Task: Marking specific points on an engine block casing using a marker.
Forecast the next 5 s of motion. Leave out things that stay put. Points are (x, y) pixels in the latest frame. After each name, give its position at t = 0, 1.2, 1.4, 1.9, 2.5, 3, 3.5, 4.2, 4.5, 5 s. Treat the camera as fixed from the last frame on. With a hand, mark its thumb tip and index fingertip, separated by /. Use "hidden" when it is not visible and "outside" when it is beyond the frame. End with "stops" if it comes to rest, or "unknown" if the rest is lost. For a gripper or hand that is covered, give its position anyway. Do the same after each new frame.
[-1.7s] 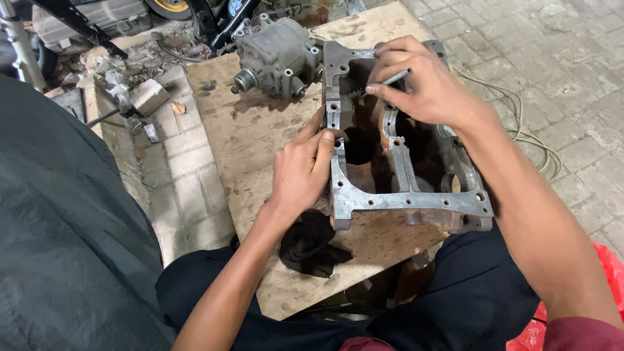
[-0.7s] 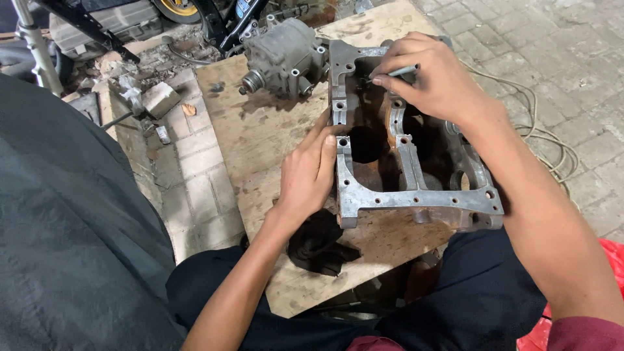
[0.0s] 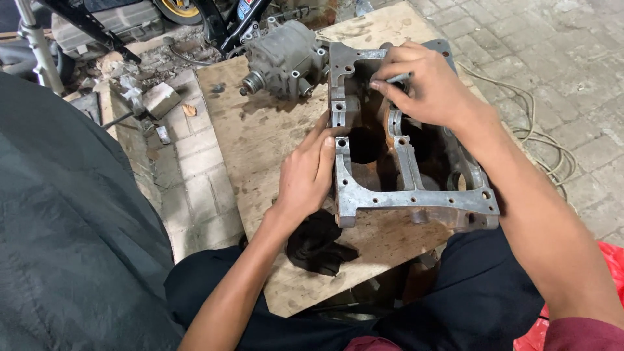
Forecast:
slim gray marker: (391, 80) (390, 82) (390, 82) (391, 95) (390, 92) (391, 92) (396, 88) (406, 82) stops
right hand: (380, 88)/(379, 86) (375, 86)/(376, 86) (375, 91)/(377, 89) (374, 98)/(378, 99) (378, 97)/(377, 89) (374, 97)/(376, 95) (375, 89)/(383, 91) (390, 82)/(400, 77) (395, 77)/(400, 79) (395, 83)/(395, 74)

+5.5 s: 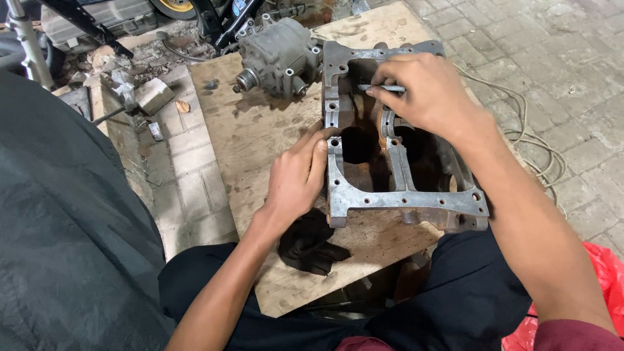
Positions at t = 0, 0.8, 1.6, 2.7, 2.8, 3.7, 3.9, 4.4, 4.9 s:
slim gray marker: (381, 88) (380, 95) (390, 112) (384, 91) (383, 93) (387, 95) (393, 98) (398, 81) (390, 77)
right hand: (379, 91)/(385, 87) (375, 93)/(377, 93) (384, 111)/(381, 116) (379, 96)/(386, 83) (378, 100)/(385, 85) (386, 99)/(377, 97) (389, 95)/(383, 104) (388, 86)/(392, 78) (395, 81)/(391, 73)

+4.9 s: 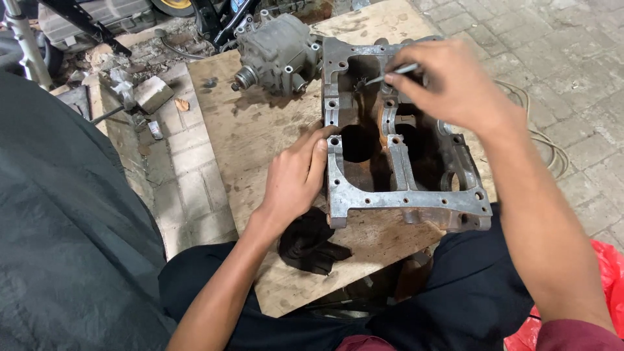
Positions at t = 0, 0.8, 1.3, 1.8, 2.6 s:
right hand: (396, 78)/(391, 69) (385, 80)/(390, 73) (386, 83)/(385, 73) (381, 81)/(383, 74) (381, 76)/(382, 71)

